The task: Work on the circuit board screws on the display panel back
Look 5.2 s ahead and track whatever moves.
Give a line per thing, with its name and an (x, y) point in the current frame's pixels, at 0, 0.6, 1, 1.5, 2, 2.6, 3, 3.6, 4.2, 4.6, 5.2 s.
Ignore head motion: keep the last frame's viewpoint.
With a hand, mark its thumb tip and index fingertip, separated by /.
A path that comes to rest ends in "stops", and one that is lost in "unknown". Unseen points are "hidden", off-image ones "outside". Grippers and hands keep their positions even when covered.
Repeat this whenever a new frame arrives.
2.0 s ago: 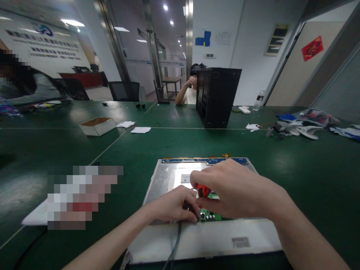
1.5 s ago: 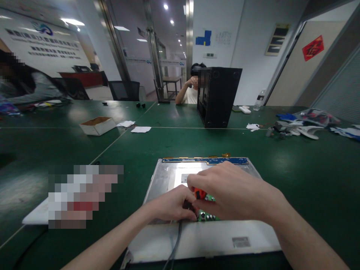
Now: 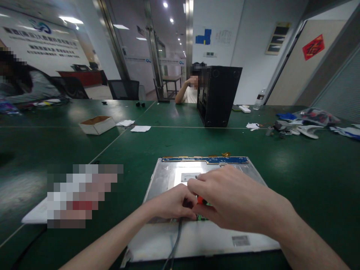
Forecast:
right hand: (197, 206)/(200, 203) (198, 204)/(199, 201) (203, 207)/(200, 204) (205, 210)/(200, 207) (201, 208)/(201, 204) (201, 205)/(200, 203) (204, 208)/(198, 205) (205, 207)/(199, 205) (206, 206)/(201, 204) (204, 207)/(200, 203) (204, 203)/(201, 201)

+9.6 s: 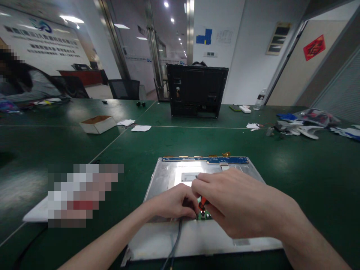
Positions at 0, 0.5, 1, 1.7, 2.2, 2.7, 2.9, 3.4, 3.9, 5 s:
right hand: (208, 207)/(205, 206) (209, 211)/(205, 206) (205, 205)/(204, 200) (207, 209)/(203, 202) (203, 201)/(203, 198) (206, 203)/(201, 199) (204, 199)/(202, 196) (206, 203)/(201, 202) (207, 207)/(202, 203) (205, 205)/(203, 202)

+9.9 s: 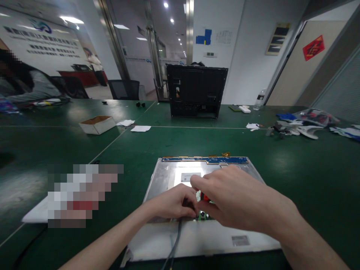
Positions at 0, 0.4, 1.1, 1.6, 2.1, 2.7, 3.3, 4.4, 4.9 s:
right hand: (203, 200)/(203, 200) (207, 208)/(204, 203) (207, 206)/(204, 203) (207, 209)/(203, 202) (201, 201)/(202, 199) (204, 201)/(202, 201) (199, 197)/(201, 196) (198, 197)/(200, 193) (202, 208)/(201, 206)

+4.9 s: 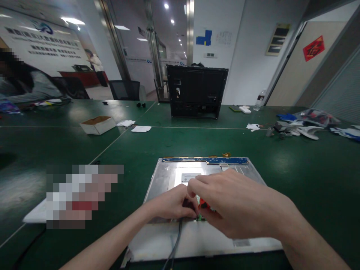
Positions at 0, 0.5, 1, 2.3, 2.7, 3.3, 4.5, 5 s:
orange-handled screwdriver: (203, 204) (204, 196) (203, 200) (203, 201) (204, 198) (206, 197) (203, 202) (204, 199)
right hand: (203, 209)/(201, 207) (198, 201)/(202, 198) (205, 206)/(201, 201) (204, 207)/(199, 202) (200, 202)/(202, 199) (201, 200)/(201, 195) (201, 208)/(200, 202) (201, 201)/(201, 200)

